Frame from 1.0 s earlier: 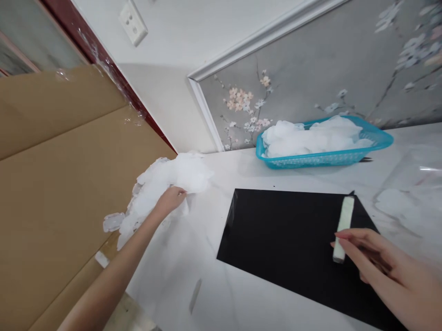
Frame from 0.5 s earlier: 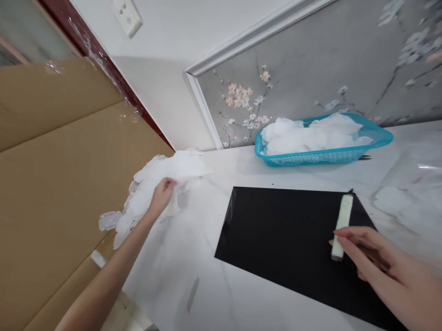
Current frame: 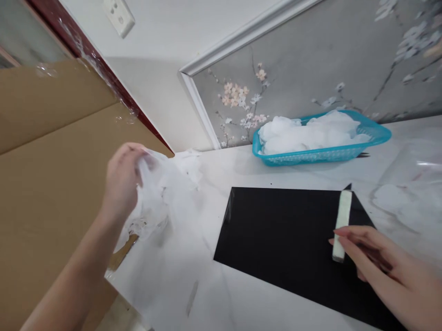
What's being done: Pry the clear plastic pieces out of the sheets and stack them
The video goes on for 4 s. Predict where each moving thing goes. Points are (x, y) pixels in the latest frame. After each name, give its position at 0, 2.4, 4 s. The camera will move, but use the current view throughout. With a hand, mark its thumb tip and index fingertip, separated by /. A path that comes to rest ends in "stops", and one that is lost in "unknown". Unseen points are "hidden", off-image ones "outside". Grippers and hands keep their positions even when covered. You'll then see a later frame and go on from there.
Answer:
pale green craft knife: hidden (369, 251) (398, 212)
clear moulded plastic sheet: (162, 195) (230, 237) (277, 277)
left hand: (146, 155)/(151, 161) (181, 271)/(185, 252) (220, 189)/(220, 187)

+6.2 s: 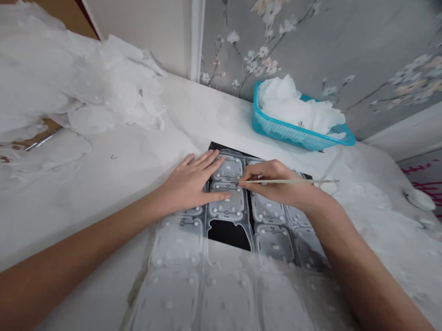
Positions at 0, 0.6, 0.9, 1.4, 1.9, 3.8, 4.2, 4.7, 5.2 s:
pale green craft knife: (289, 181) (268, 195) (274, 192) (390, 133) hidden (302, 223) (300, 216) (281, 222) (278, 230)
clear plastic piece: (229, 168) (229, 168) (225, 162) (306, 117) hidden (215, 134) stops
left hand: (231, 197)/(223, 158) (229, 198)/(220, 153) (230, 198)/(216, 148) (229, 196)/(215, 149) (229, 195)/(215, 153) (221, 220)/(229, 175) unknown
right hand: (242, 185)/(246, 192) (231, 184)/(226, 174) (241, 166)/(232, 159) (324, 118)/(323, 114) unknown

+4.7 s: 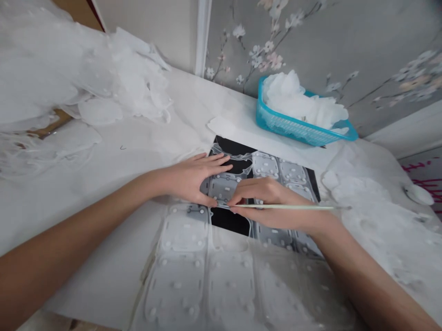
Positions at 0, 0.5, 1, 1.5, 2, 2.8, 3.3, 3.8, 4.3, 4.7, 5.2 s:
pale green craft knife: (285, 207) (281, 215) (280, 232) (286, 229) (282, 234) (304, 205) (296, 172) (253, 208) (247, 206) (247, 209) (247, 203)
clear plastic piece: (224, 189) (224, 189) (224, 189) (224, 189) (224, 189) (226, 179) (232, 183) (232, 181) (232, 182) (232, 177) (230, 174)
right hand: (236, 207)/(231, 214) (233, 208)/(226, 215) (232, 208)/(232, 219) (234, 208)/(228, 214) (233, 204)/(231, 206) (246, 185)/(235, 186) (256, 157)/(244, 156) (230, 189)/(227, 187) (227, 194)/(225, 187) (233, 185)/(228, 184) (235, 176)/(233, 177)

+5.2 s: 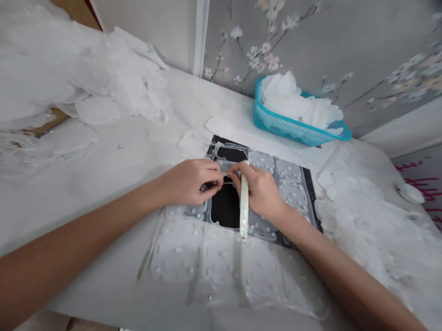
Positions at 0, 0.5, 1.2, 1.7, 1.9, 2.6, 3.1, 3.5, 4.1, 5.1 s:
pale green craft knife: (244, 202) (243, 204) (241, 204) (285, 175) (344, 150) (257, 171) (279, 165) (331, 165) (300, 162) (307, 165)
clear moulded plastic sheet: (239, 230) (238, 228) (238, 229) (237, 223) (239, 223) (234, 217) stops
clear plastic piece: (227, 173) (227, 176) (229, 172) (249, 160) (310, 134) hidden hidden hidden hidden hidden
left hand: (217, 185)/(218, 190) (212, 183)/(217, 180) (220, 183)/(221, 186) (221, 182)/(222, 186) (217, 181)/(219, 185) (211, 169)/(214, 173) (194, 176)/(199, 144) (166, 168)/(186, 141) (230, 217)/(245, 197) (257, 184)/(259, 167)
right hand: (232, 176)/(230, 176) (227, 185)/(227, 176) (230, 178)/(227, 177) (261, 150)/(259, 157) (331, 129)/(328, 135) (245, 156)/(246, 138) (266, 140)/(257, 131) (310, 136)/(283, 132) (274, 164)/(269, 162) (278, 166)/(269, 165)

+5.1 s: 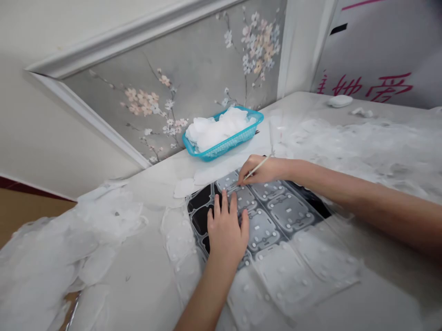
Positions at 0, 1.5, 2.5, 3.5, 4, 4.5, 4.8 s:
pale green craft knife: (257, 167) hidden (290, 116) (268, 150) (271, 147) (268, 153) (268, 154)
left hand: (242, 211)/(234, 194) (241, 210)/(239, 196) (227, 167)/(225, 170) (259, 184)/(243, 168) stops

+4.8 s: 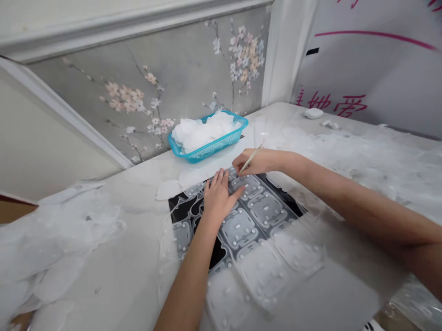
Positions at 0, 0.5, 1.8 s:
pale green craft knife: (251, 158) (253, 154) (245, 167)
left hand: (243, 187)/(229, 171) (240, 186)/(239, 183) (233, 187)/(235, 175)
right hand: (242, 174)/(242, 176) (235, 165)/(230, 168) (235, 153)/(234, 156)

